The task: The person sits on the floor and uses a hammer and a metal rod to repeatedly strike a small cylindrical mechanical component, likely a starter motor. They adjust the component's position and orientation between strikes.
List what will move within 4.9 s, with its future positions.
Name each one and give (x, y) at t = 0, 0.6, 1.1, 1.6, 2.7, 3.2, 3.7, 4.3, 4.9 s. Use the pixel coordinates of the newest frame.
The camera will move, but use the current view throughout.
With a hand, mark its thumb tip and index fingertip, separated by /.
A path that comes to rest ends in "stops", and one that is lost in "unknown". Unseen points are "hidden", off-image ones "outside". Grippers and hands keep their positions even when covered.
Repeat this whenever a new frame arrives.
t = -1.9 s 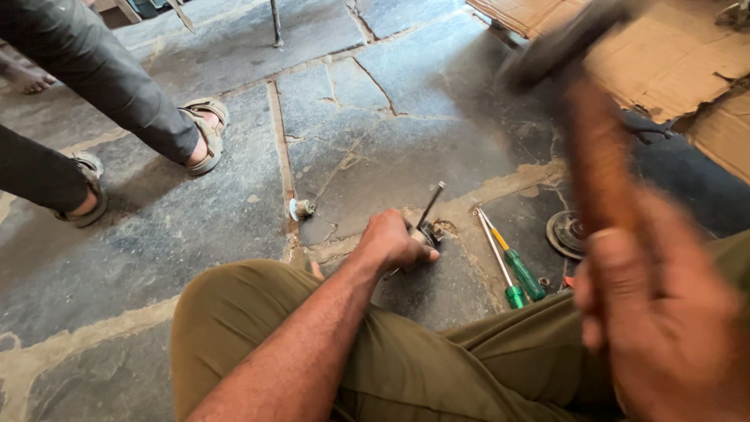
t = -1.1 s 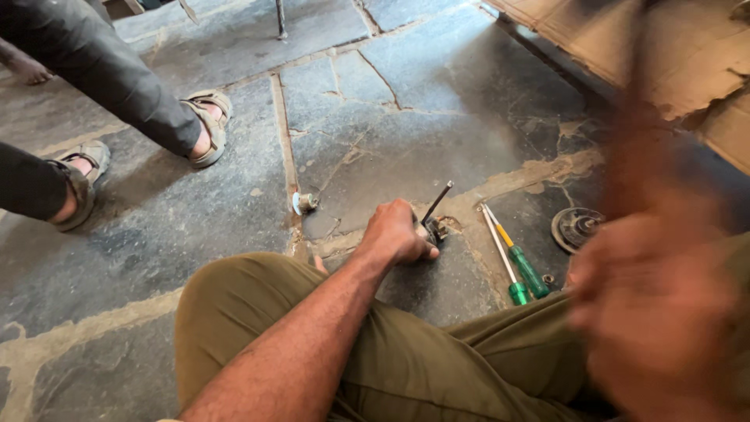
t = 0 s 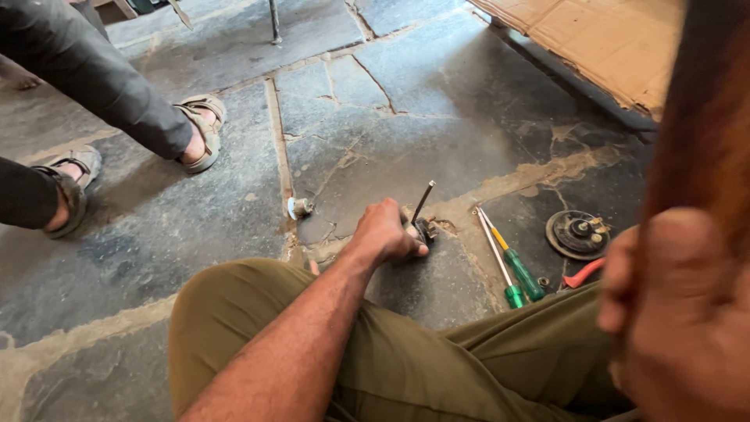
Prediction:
ball-peen hammer with wooden handle: (697, 152) (655, 138) (687, 156) (512, 231) (511, 227) (487, 240) (477, 242) (477, 251) (485, 243)
thin metal rod: (423, 202) (422, 203) (418, 205) (422, 212) (410, 206) (410, 204) (410, 213) (409, 209) (409, 206)
right hand: (632, 240)/(636, 238) (509, 258)/(520, 221) (536, 243)/(542, 204) (516, 269)/(519, 249) (507, 251)/(531, 207) (490, 265)/(504, 217) (482, 264)/(492, 217) (472, 272)/(482, 227) (489, 265)/(502, 228)

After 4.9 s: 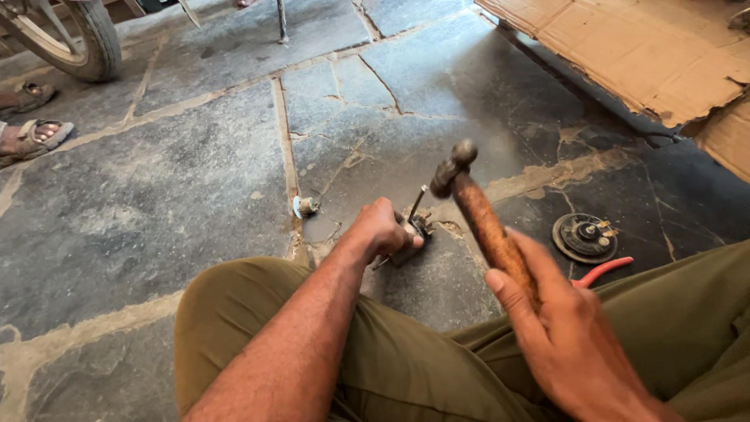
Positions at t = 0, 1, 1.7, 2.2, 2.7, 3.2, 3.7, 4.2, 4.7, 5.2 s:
ball-peen hammer with wooden handle: (495, 244) (465, 229) (502, 188) (506, 205) (506, 219) (479, 193) stops
small cylindrical metal starter solenoid: (409, 238) (404, 233) (414, 242) (435, 185) (424, 195) (431, 194) (442, 199) stops
thin metal rod: (416, 205) (400, 188) (453, 237) (474, 194) (475, 189) (469, 202) (459, 208) stops
left hand: (421, 241)/(400, 229) (419, 241)/(397, 233) (431, 247)/(410, 239) (454, 198)/(436, 189) (455, 213)/(441, 210) (452, 218)/(443, 207) (460, 226)/(454, 213) (460, 221)/(440, 200) (465, 225)/(453, 216) (458, 223)/(442, 210)
right hand: (498, 266)/(512, 230) (471, 254)/(484, 213) (503, 206)/(515, 186) (503, 225)/(526, 212) (509, 240)/(524, 217) (489, 216)/(490, 199) (475, 212)/(494, 242) (474, 209)/(493, 232) (475, 205)/(503, 237) (475, 211)/(490, 232)

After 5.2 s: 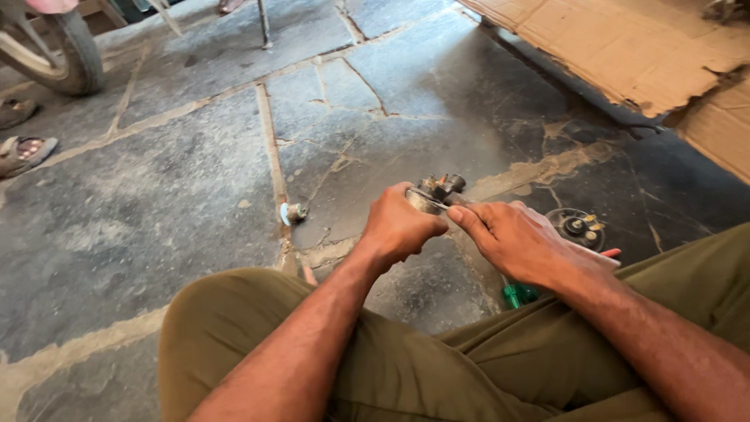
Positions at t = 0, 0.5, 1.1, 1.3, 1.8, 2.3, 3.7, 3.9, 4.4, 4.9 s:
ball-peen hammer with wooden handle: (459, 193) (488, 218) (489, 225) (492, 237) (485, 211) (516, 155) (465, 235) (508, 136) (500, 178) (484, 192)
small cylindrical metal starter solenoid: (425, 200) (408, 217) (409, 231) (407, 229) (405, 238) (400, 244) (410, 234) (406, 230) stops
thin metal rod: (438, 204) (456, 222) (452, 213) (442, 208) (423, 198) (402, 217) (406, 202) stops
left hand: (440, 225)/(424, 212) (429, 231)/(419, 234) (416, 212)/(410, 223) (405, 204)/(404, 221) (403, 212)/(403, 228) (392, 228)/(377, 217) (412, 214)/(410, 215) (410, 216)/(409, 217) (411, 214)/(407, 218) (406, 208)/(404, 208)
right hand: (456, 211)/(473, 231) (497, 221)/(516, 218) (482, 192)/(505, 212) (483, 185)/(488, 203) (482, 223)/(497, 204) (499, 155)/(500, 180) (473, 257)/(482, 231) (512, 206)/(530, 166) (514, 222)/(522, 185) (497, 229)/(514, 190)

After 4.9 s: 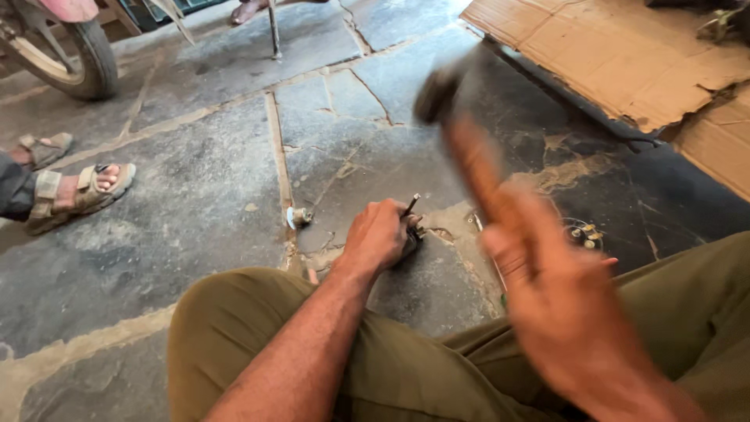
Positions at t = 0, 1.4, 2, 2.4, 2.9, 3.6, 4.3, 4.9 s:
ball-peen hammer with wooden handle: (492, 199) (511, 217) (510, 222) (498, 238) (500, 236) (525, 253) (530, 249) (517, 251)
small cylindrical metal starter solenoid: (409, 234) (384, 192) (391, 198) (388, 210) (385, 207) (383, 193) (417, 213) (424, 235)
thin metal rod: (410, 206) (417, 217) (438, 209) (418, 187) (418, 176) (410, 204) (428, 205) (426, 214)
left hand: (413, 216)/(411, 216) (379, 215)/(364, 184) (395, 225)/(378, 208) (410, 218)/(401, 226) (405, 204)/(400, 213) (384, 220)/(365, 191) (410, 229)/(418, 207) (405, 240)/(416, 224)
right hand: (503, 237)/(520, 200) (508, 248)/(508, 229) (504, 248)/(506, 229) (491, 252)/(504, 230) (502, 235)/(515, 213) (515, 233)/(509, 257) (520, 230)/(512, 254) (500, 250)/(501, 253)

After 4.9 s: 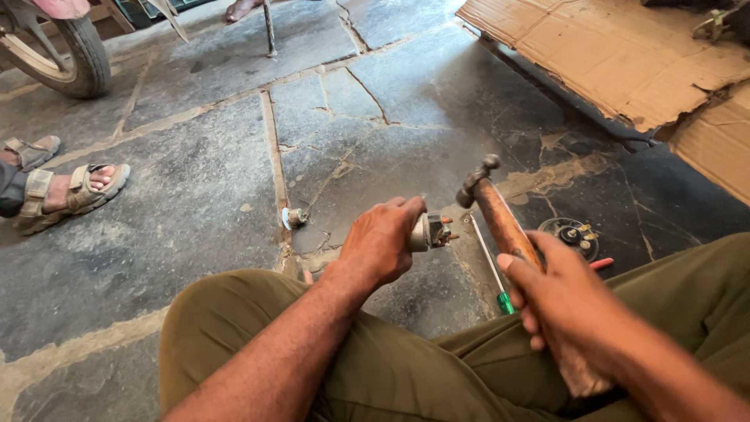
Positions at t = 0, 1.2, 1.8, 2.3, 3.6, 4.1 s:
ball-peen hammer with wooden handle: (516, 249) (533, 188) (546, 161) (546, 174) (509, 243) (518, 240)
small cylindrical metal starter solenoid: (422, 232) (419, 237) (423, 243) (422, 248) (416, 254) (420, 255)
thin metal rod: (424, 211) (423, 232) (426, 236) (424, 241) hidden hidden
left hand: (403, 238)/(413, 221) (398, 244)/(413, 227) (400, 250)/(416, 231) (396, 255)/(415, 234) (394, 263)/(411, 243) (397, 267)/(412, 249)
right hand: (498, 248)/(499, 251) (517, 197)/(517, 189) (525, 193)/(525, 184) (526, 201)/(526, 188) (493, 239)/(490, 235) (498, 243)/(495, 237)

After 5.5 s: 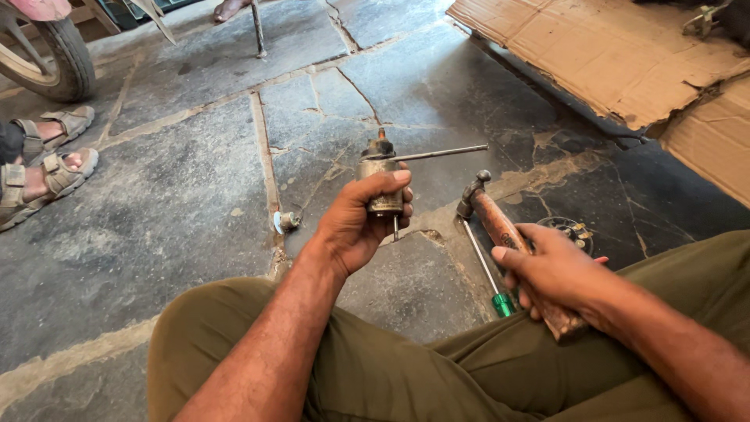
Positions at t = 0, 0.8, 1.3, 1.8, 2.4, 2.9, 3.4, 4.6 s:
ball-peen hammer with wooden handle: (510, 240) (487, 230) (487, 230) (487, 230) (489, 247) (503, 215) (478, 225) (509, 223)
small cylindrical metal starter solenoid: (382, 184) (413, 215) (430, 223) (434, 218) (402, 233) (402, 242) (397, 253) (392, 250)
thin metal rod: (436, 154) (459, 204) (449, 219) (449, 219) (444, 220) (433, 206) (421, 218) (428, 218)
left hand: (402, 175)/(403, 174) (436, 227)/(428, 212) (456, 246)/(445, 234) (454, 247)/(433, 220) (421, 249)/(404, 255) (423, 253)/(395, 261) (410, 256)/(384, 257) (406, 254)/(370, 241)
right hand: (492, 248)/(496, 239) (484, 218)/(494, 185) (466, 231)/(473, 247) (464, 230)/(490, 254) (481, 287)/(506, 236) (491, 225)/(505, 216) (481, 240)/(488, 203) (496, 233)/(504, 240)

